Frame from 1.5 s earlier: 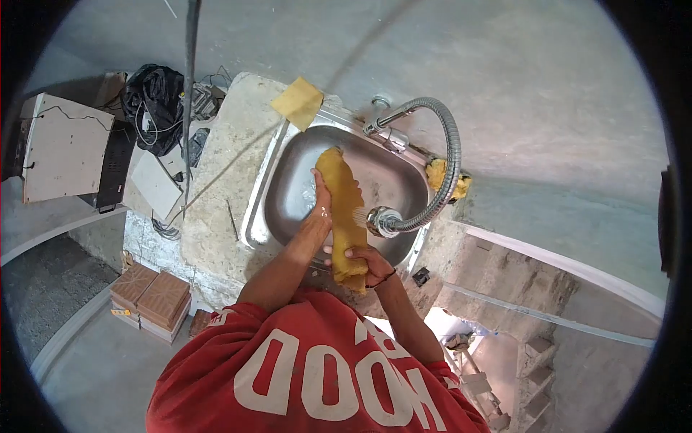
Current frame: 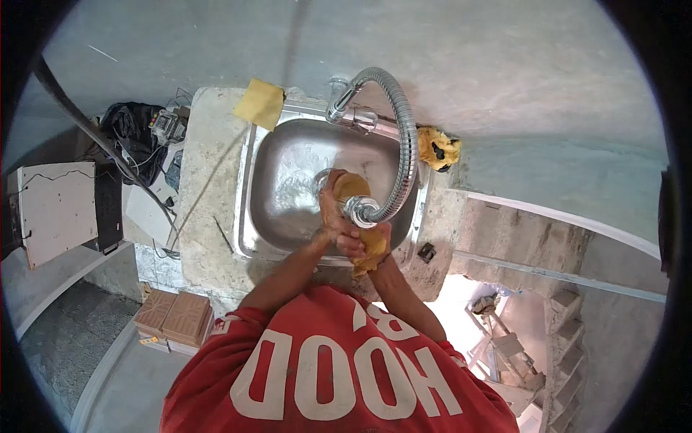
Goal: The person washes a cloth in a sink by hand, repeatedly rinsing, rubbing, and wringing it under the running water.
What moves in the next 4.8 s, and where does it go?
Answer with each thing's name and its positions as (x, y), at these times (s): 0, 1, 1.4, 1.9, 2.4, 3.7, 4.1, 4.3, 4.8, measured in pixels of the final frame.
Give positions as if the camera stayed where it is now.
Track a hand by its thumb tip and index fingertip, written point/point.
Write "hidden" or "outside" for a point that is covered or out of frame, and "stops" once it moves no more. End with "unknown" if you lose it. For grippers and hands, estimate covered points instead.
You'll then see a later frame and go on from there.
large yellow sponge cloth: (361, 222) (336, 200) (333, 217) (343, 223) (354, 206) (350, 212) (352, 217) (356, 221) (362, 201)
left hand: (362, 193)/(351, 175) (312, 184)/(327, 176) (296, 178)/(320, 182) (337, 227)/(352, 229) (344, 185)/(338, 165) (332, 158)/(357, 168) (325, 162)/(348, 170) (338, 178)/(353, 186) (334, 223)/(357, 202)
right hand: (374, 221)/(352, 218) (382, 231)/(390, 210) (403, 206)/(409, 190) (415, 194)/(403, 179) (350, 232)/(347, 226) (387, 246)/(373, 232) (408, 221)/(397, 207) (410, 212)/(400, 201) (402, 208)/(393, 187)

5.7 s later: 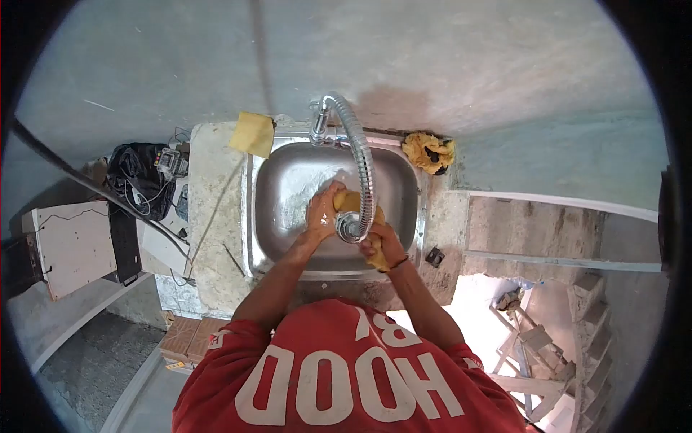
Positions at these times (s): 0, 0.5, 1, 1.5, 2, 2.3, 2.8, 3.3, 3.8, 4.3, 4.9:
large yellow sponge cloth: (361, 219) (325, 223) (334, 223) (318, 223) (339, 251) (346, 254) (358, 259) (372, 265) (373, 238) (356, 228) (328, 251)
left hand: (350, 207)/(344, 191) (332, 257)/(329, 233) (336, 239)/(328, 222) (362, 223)/(361, 212) (381, 237)/(379, 232) (381, 236)/(379, 235) (365, 230)/(364, 235) (368, 242)/(367, 238) (331, 213)/(330, 205) (314, 208)/(309, 192) (296, 239)/(301, 227)
right hand: (364, 225)/(363, 230) (338, 218)/(344, 196) (345, 209)/(374, 189) (331, 137)/(342, 139) (343, 227)/(348, 219) (348, 220)/(360, 207) (363, 252)/(377, 227) (386, 304)/(401, 268) (403, 236)/(383, 221) (381, 224)/(376, 203) (358, 245)/(351, 229)

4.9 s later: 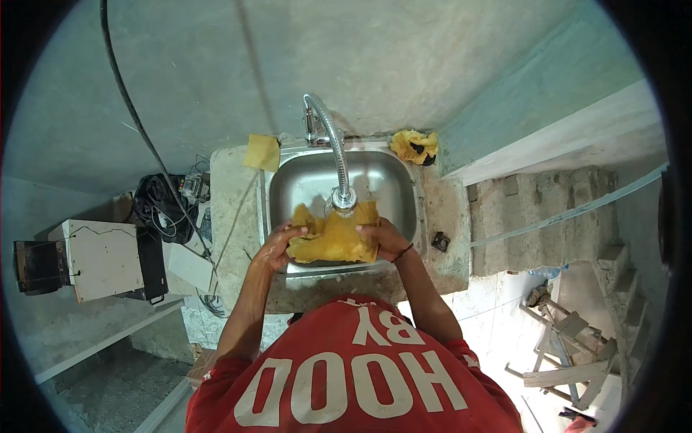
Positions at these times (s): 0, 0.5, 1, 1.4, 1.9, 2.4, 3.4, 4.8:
large yellow sponge cloth: (334, 236) (324, 231) (333, 225) (329, 230) (333, 197) (327, 199) (327, 197) (330, 194)
left hand: (304, 226)/(309, 220) (295, 232)/(292, 221) (312, 225)/(303, 208) (303, 231)/(305, 221) (314, 182)/(310, 174) (319, 223)/(300, 210) (329, 226)/(327, 214) (328, 227)/(330, 209)
right hand: (359, 226)/(353, 217) (348, 223)/(345, 213) (356, 215)/(358, 204) (362, 219)/(356, 213) (358, 191)/(365, 177) (350, 244)/(350, 226) (357, 235)/(355, 224) (352, 220)/(349, 208)

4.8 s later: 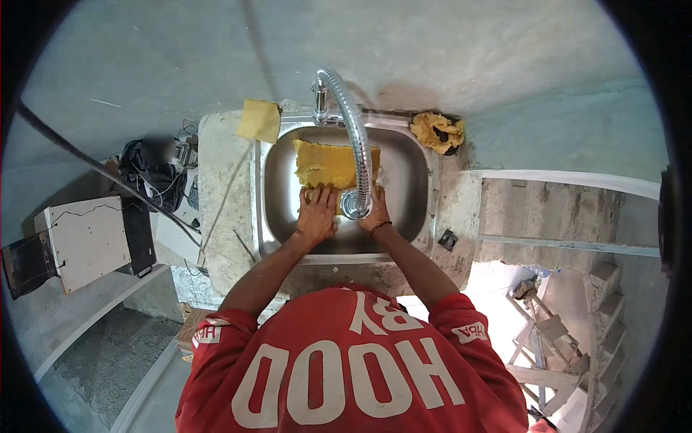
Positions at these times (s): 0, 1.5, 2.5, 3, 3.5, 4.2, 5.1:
large yellow sponge cloth: (335, 173) (337, 172) (340, 189) (323, 193) (358, 202) (368, 197) (350, 203)
left hand: (330, 211)/(333, 192) (337, 190)/(338, 160) (328, 164)/(341, 157) (287, 167)/(319, 149) (345, 201)/(356, 186) (353, 185)/(370, 171) (350, 187)/(352, 176)
right hand: (356, 203)/(354, 189) (359, 180)/(353, 155) (344, 220)/(343, 200) (353, 213)/(352, 186) (377, 186)/(361, 172) (372, 218)/(370, 206) (368, 186)/(346, 183)

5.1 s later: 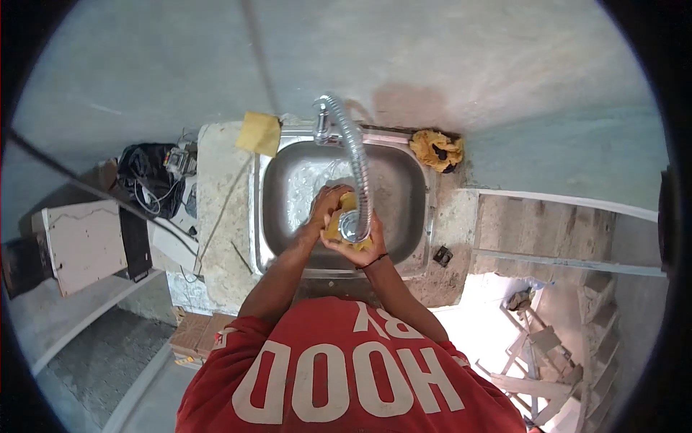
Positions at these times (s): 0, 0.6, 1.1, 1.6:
large yellow sponge cloth: (347, 220) (341, 224) (349, 234) (350, 220)
left hand: (348, 203)/(350, 192) (346, 227)/(347, 210) (342, 224)/(344, 201) (358, 183)/(330, 180)
right hand: (366, 205)/(344, 201) (358, 209)/(336, 204) (348, 228)/(336, 232) (344, 273)/(353, 242)

